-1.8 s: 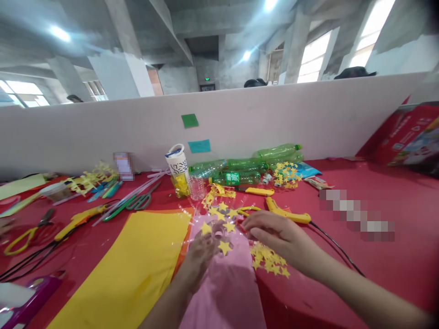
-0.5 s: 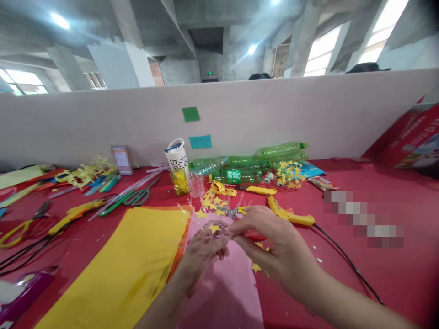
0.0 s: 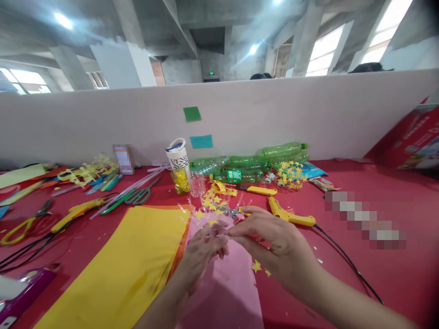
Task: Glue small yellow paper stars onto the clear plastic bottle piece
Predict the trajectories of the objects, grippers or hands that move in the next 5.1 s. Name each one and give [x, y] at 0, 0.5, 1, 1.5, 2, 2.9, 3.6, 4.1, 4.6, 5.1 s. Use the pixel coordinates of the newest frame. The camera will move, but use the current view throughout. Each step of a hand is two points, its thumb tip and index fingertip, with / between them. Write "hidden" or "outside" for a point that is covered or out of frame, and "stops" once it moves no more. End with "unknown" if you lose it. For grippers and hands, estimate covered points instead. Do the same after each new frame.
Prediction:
clear plastic bottle piece with fringed strips and stars: [214, 228] [215, 227] [215, 226] [215, 228] [218, 220] [216, 216] [215, 221] stops
left hand: [228, 236]/[227, 228] [229, 237]/[230, 230] [229, 237]/[228, 229] [229, 236]/[228, 229] [222, 230]/[220, 219] [225, 231]/[219, 227] stops
right hand: [238, 237]/[230, 243] [240, 237]/[234, 239] [242, 241]/[233, 234] [256, 226]/[250, 214] [257, 217]/[252, 211] [250, 229]/[245, 232] [247, 235]/[238, 232] [242, 235]/[236, 231] [241, 240]/[230, 234] [241, 245]/[236, 249]

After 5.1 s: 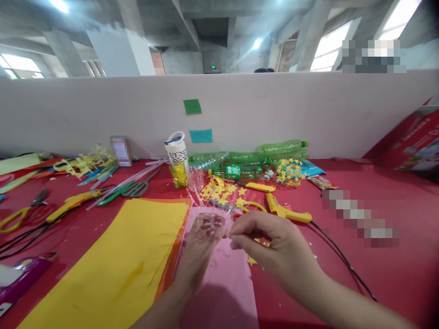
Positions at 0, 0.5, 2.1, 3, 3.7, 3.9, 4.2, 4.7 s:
left hand: [224, 228]/[220, 223] [224, 227]/[219, 223] [225, 228]/[221, 224] [228, 228]/[221, 221] [223, 225]/[217, 216] [222, 229]/[217, 219] [214, 245]/[211, 217] [190, 229]/[189, 206]
right hand: [238, 239]/[233, 243] [241, 233]/[236, 238] [237, 230]/[230, 232] [239, 229]/[229, 223] [243, 191]/[237, 190] [237, 200]/[231, 195] [233, 204]/[231, 199] [246, 198]/[246, 193]

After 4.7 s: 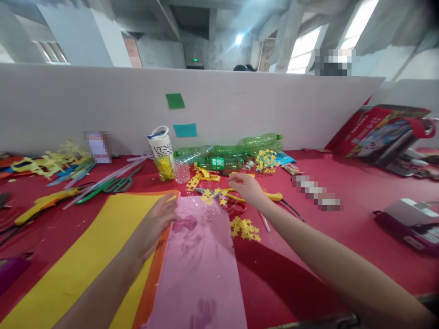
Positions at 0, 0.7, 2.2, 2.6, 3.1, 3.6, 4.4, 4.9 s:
yellow hot glue gun: [272, 196] [274, 179] [280, 190] [291, 201] [281, 190] [272, 203] stops
small yellow paper star: hidden hidden [254, 214] [258, 218] [222, 189] stops
left hand: [179, 212]/[176, 194] [261, 257]/[262, 265] [252, 230]/[262, 223] [253, 221]/[255, 224] [214, 191]/[218, 197] [214, 191]/[220, 198] stops
right hand: [228, 184]/[229, 180] [264, 186]/[263, 182] [262, 215]/[263, 209] [260, 217]/[263, 211] [266, 213]/[259, 211] [266, 223]/[259, 202] [260, 214]/[261, 223] [259, 216]/[260, 222]

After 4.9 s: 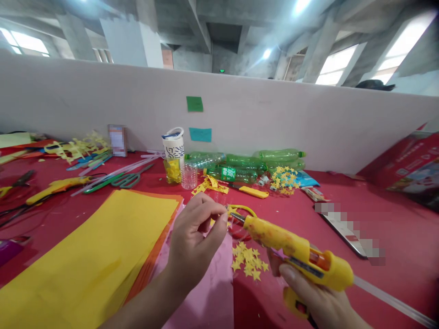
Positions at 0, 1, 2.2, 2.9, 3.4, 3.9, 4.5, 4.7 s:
yellow hot glue gun: [296, 253] [298, 253] [296, 252] [290, 230] [293, 231] [268, 236] [248, 240] [245, 239]
small yellow paper star: [228, 211] [230, 211] [230, 212] [234, 217] [231, 227] [229, 237] [227, 245] [226, 243]
left hand: [222, 215]/[229, 223] [222, 216]/[229, 223] [223, 215]/[230, 222] [230, 218]/[227, 224] [214, 203]/[215, 209] [216, 237]/[213, 234] [222, 244]/[228, 241] [221, 242]/[227, 242]
right hand: [276, 262]/[275, 268] [275, 261]/[269, 253] [274, 258]/[274, 260] [259, 227]/[261, 227] [258, 222]/[260, 226] unknown

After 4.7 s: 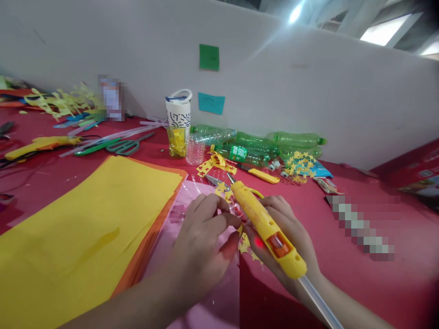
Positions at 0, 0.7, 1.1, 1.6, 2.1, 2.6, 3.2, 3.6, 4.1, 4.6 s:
clear plastic bottle piece with fringed strips and stars: [218, 199] [218, 199] [218, 199] [218, 199] [218, 199] [218, 199] [216, 211] [218, 203] [211, 201] [211, 190]
yellow hot glue gun: [266, 228] [286, 260] [275, 260] [320, 223] [288, 186] [276, 191] [292, 219] [287, 183] [282, 190] [278, 193]
small yellow paper star: [240, 228] [238, 223] [234, 219] [232, 215] [232, 215] [232, 215] [226, 216] [223, 216] hidden hidden
left hand: [234, 227]/[242, 227] [234, 225]/[240, 232] [232, 221]/[235, 229] [228, 228]/[233, 222] [218, 210]/[220, 207] [188, 189]/[187, 182] [207, 209]/[191, 182] [199, 196]/[199, 183] [198, 192]/[200, 177] [213, 181]/[215, 169]
right hand: [248, 226]/[249, 227] [258, 235]/[253, 236] [252, 244]/[251, 242] [277, 214]/[270, 209] [268, 195]/[267, 195] [265, 201]/[262, 200] [275, 229]/[270, 228] [275, 194]/[268, 191] [268, 199]/[265, 202] [265, 203]/[263, 206]

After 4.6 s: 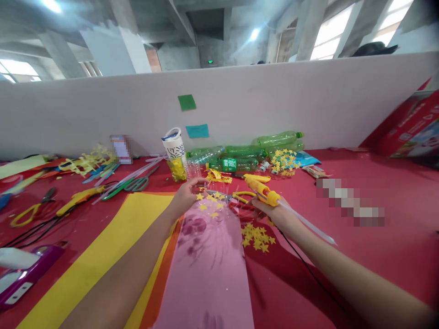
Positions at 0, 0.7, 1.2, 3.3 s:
left hand: [209, 194]/[209, 184] [187, 199]/[188, 194] [197, 188]/[198, 187] [254, 250]/[259, 254]
right hand: [252, 200]/[253, 204] [251, 192]/[247, 188] [251, 203]/[246, 197] unknown

